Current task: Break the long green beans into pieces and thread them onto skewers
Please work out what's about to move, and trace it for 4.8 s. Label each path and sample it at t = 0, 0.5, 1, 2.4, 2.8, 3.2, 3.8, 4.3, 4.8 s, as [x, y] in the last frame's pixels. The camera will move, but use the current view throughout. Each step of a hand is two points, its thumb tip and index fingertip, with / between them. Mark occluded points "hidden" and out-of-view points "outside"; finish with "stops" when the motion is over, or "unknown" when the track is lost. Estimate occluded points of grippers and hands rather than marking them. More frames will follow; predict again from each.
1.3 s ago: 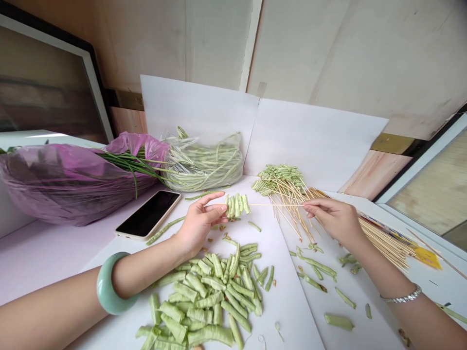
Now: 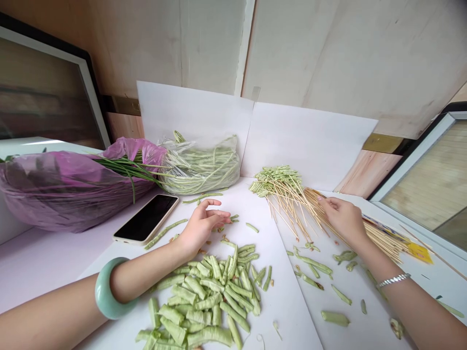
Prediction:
bamboo skewer: hidden hidden hidden [346, 210] [315, 229] [300, 252] [301, 258] [301, 267] [302, 267]
left hand: [227, 213]/[220, 205] [228, 216]/[221, 207] [228, 218]/[222, 209] [241, 250]/[234, 247] [241, 242]/[239, 244] [245, 234]/[240, 232] [244, 234]/[245, 233] [245, 238]/[244, 237] [249, 243]/[246, 241]

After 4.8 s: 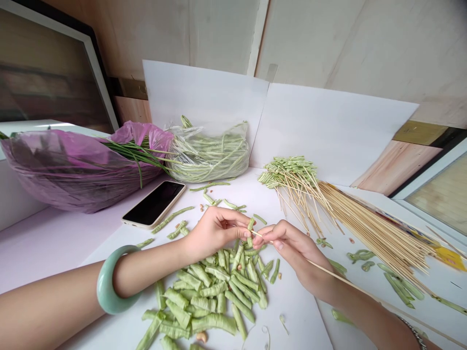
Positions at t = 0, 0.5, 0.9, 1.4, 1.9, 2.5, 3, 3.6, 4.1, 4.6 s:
bamboo skewer: [317, 265] [315, 264] [316, 232] [311, 241] [300, 246] [322, 230] [322, 230] [319, 250] [317, 258] [317, 261]
long green bean piece: [250, 231] [249, 231] [245, 219] [244, 216] [253, 230] [281, 220] [282, 221] [278, 232] [274, 235] [274, 239]
short green bean piece: hidden hidden hidden hidden hidden hidden [243, 227] [242, 211] [243, 214] [245, 220]
left hand: [258, 235]/[255, 233] [256, 237]/[253, 231] [250, 224]/[247, 219] [249, 219]/[246, 220] [258, 237]/[256, 235] [235, 260]/[241, 256] [242, 231]/[246, 228] [245, 219]/[240, 211] [248, 222]/[241, 215] [251, 227]/[245, 219]
right hand: [273, 239]/[267, 247] [271, 239]/[263, 241] [281, 223]/[282, 233] [277, 228]/[277, 233] [267, 235]/[267, 244] [291, 215]/[295, 231] [293, 217]/[298, 235] [294, 237]/[293, 249] [286, 244]/[290, 257] [285, 248]/[290, 259]

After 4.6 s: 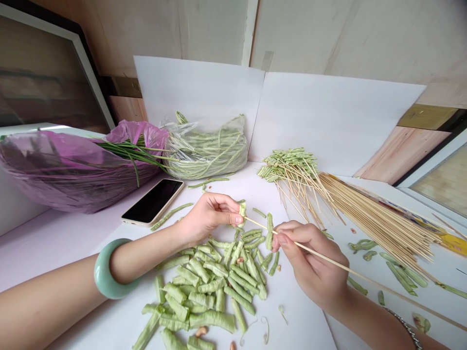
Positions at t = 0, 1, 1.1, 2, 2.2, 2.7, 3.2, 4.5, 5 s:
bamboo skewer: [314, 252] [312, 230] [310, 229] [296, 232] [301, 230] [318, 199] [320, 202] [309, 216] [302, 213]
long green bean piece: [270, 231] [273, 217] [272, 216] [259, 220] [254, 213] [274, 192] [272, 195] [258, 204] [253, 204]
short green bean piece: [242, 214] [243, 202] [242, 203] [252, 219] [246, 211] [267, 189] [265, 193] [253, 203] [247, 202]
pale green bean piece: hidden hidden hidden hidden hidden hidden [234, 218] [234, 196] [240, 201]
left hand: [247, 221]/[242, 214] [243, 207]/[244, 200] [242, 207]/[242, 203] [254, 228]/[252, 220] [248, 215]/[245, 212] [231, 240]/[232, 236] [229, 222]/[231, 222] [240, 203]/[235, 196] [244, 207]/[242, 201]
right hand: [282, 241]/[286, 251] [285, 220]/[288, 230] [284, 217]/[289, 229] [271, 225]/[275, 237] [277, 220]/[278, 225] [310, 190]/[320, 199] [306, 194]/[313, 199] [301, 213]/[309, 220] [294, 210]/[299, 217]

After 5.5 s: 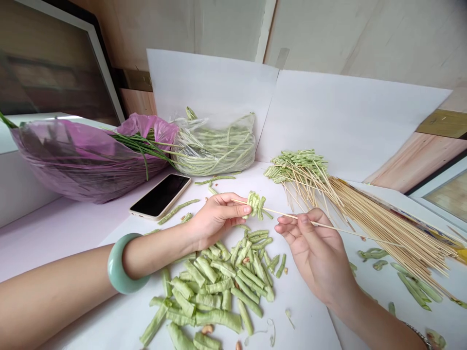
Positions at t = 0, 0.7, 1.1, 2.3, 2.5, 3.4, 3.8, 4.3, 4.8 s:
bamboo skewer: [310, 222] [332, 207] [331, 205] [312, 217] [311, 217] [323, 209] [326, 209] [315, 214] [314, 213]
long green bean piece: [260, 207] [283, 198] [286, 193] [265, 207] [265, 206] [275, 199] [278, 196] [270, 204] [271, 204]
short green bean piece: [255, 205] [276, 196] [280, 191] [259, 205] [259, 204] [270, 197] [272, 194] [264, 203] [265, 202]
pale green bean piece: [250, 203] [269, 196] [273, 191] [253, 205] [254, 204] [264, 197] [266, 194] [258, 202] [259, 202]
pale green bean piece: hidden [224, 253] [242, 191] [248, 204] [248, 203] [258, 196] [261, 192] [252, 202] [253, 201]
pale green bean piece: hidden hidden hidden hidden hidden [211, 254] [234, 214] [237, 199] [238, 198]
left hand: [254, 211]/[248, 207] [220, 251]/[231, 256] [243, 196]/[242, 195] [254, 207]/[251, 204] [253, 205]/[251, 204] [204, 251]/[211, 255] [228, 218]/[241, 213] [244, 199]/[242, 193] [242, 198]/[243, 189]
right hand: [298, 213]/[304, 225] [327, 200]/[334, 207] [326, 197]/[334, 205] [302, 211]/[308, 222] [300, 210]/[308, 219] [312, 203]/[316, 208] [313, 201]/[318, 206] [312, 211]/[316, 217] [311, 209]/[318, 216]

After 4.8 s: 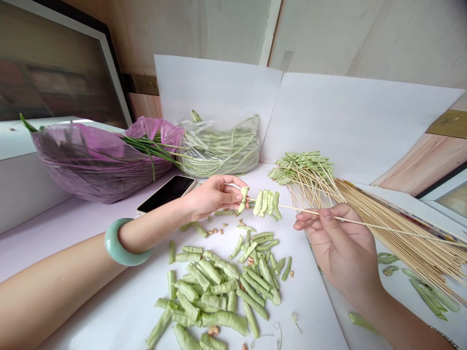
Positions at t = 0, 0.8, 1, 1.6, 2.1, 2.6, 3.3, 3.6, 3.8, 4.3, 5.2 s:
bamboo skewer: [321, 215] [317, 221] [316, 220] [293, 218] [252, 188] [249, 205] [250, 202] [251, 200] [250, 200] [254, 196] [265, 185]
long green bean piece: [277, 205] [270, 209] [270, 208] [262, 203] [224, 172] [232, 177] [239, 182] [240, 181] [239, 182] [242, 176] [254, 167]
short green bean piece: [271, 203] [264, 207] [264, 206] [257, 200] [222, 168] [230, 173] [238, 178] [238, 177] [236, 178] [239, 172] [252, 163]
pale green bean piece: [264, 203] [259, 207] [259, 206] [252, 198] [219, 165] [227, 170] [235, 175] [236, 174] [234, 175] [237, 170] [250, 160]
pale green bean piece: [258, 202] [254, 206] [253, 205] [248, 195] [216, 162] [225, 167] [230, 172] [220, 164] [230, 174] [234, 166] [248, 157]
pale green bean piece: [243, 199] [248, 204] [247, 203] [244, 192] [214, 160] [222, 164] [221, 164] [218, 160] [222, 162] [231, 162] [246, 153]
left hand: [247, 199]/[248, 191] [255, 204]/[254, 198] [252, 202]/[251, 192] [255, 202]/[251, 201] [220, 166]/[222, 168] [230, 171]/[228, 177] [236, 175]/[235, 181] [232, 170]/[233, 172] [217, 156]/[224, 165] [221, 160]/[229, 174] [220, 210]/[221, 210]
right hand: [318, 210]/[325, 218] [309, 215]/[317, 224] [307, 214]/[315, 223] [297, 215]/[301, 221] [293, 220]/[300, 217] [274, 243]/[260, 236] [273, 239]/[263, 231] [274, 236]/[266, 226] [273, 235]/[266, 226] [275, 233]/[267, 226] [283, 223]/[274, 217]

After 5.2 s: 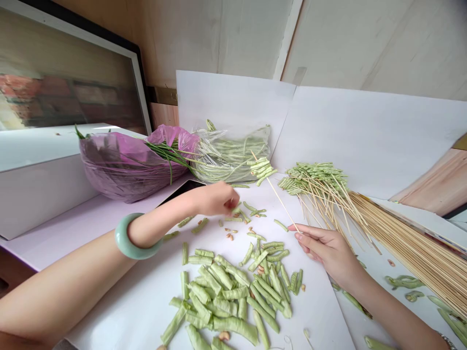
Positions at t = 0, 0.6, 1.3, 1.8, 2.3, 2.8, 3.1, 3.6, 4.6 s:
bamboo skewer: [277, 193] [261, 203] [262, 202] [262, 203] [262, 204] [262, 204] [263, 206] [271, 191] [333, 186]
long green bean piece: [266, 176] [250, 191] [251, 190] [250, 191] [250, 191] [249, 192] [250, 193] [261, 179] hidden
short green bean piece: [264, 172] [247, 189] [249, 187] [247, 188] [247, 188] [246, 189] [247, 190] [258, 175] hidden
pale green bean piece: [262, 168] [245, 186] [246, 184] [245, 185] [244, 185] [244, 186] [244, 187] [255, 173] hidden
pale green bean piece: [260, 165] [242, 183] [243, 181] [242, 182] [242, 182] [241, 183] [242, 184] [252, 170] hidden
pale green bean piece: [258, 161] [239, 180] [241, 178] [240, 179] [240, 179] [239, 181] [239, 181] [249, 167] hidden
small green bean piece: [236, 209] [227, 166] [230, 168] [230, 167] [229, 167] [233, 173] [238, 177] [246, 163] hidden
left hand: [232, 216]/[234, 216] [232, 167]/[232, 164] [232, 168]/[230, 165] [230, 168]/[232, 165] [229, 167]/[230, 165] [233, 171]/[233, 173] [237, 177]/[236, 177] [233, 167]/[237, 176] [238, 175]/[238, 185]
right hand: [295, 234]/[285, 227] [292, 240]/[283, 234] [292, 239]/[283, 233] [292, 240]/[283, 234] [292, 240]/[282, 234] [292, 240]/[283, 234] [292, 239]/[283, 233] [302, 229]/[293, 222] [344, 204]/[348, 201]

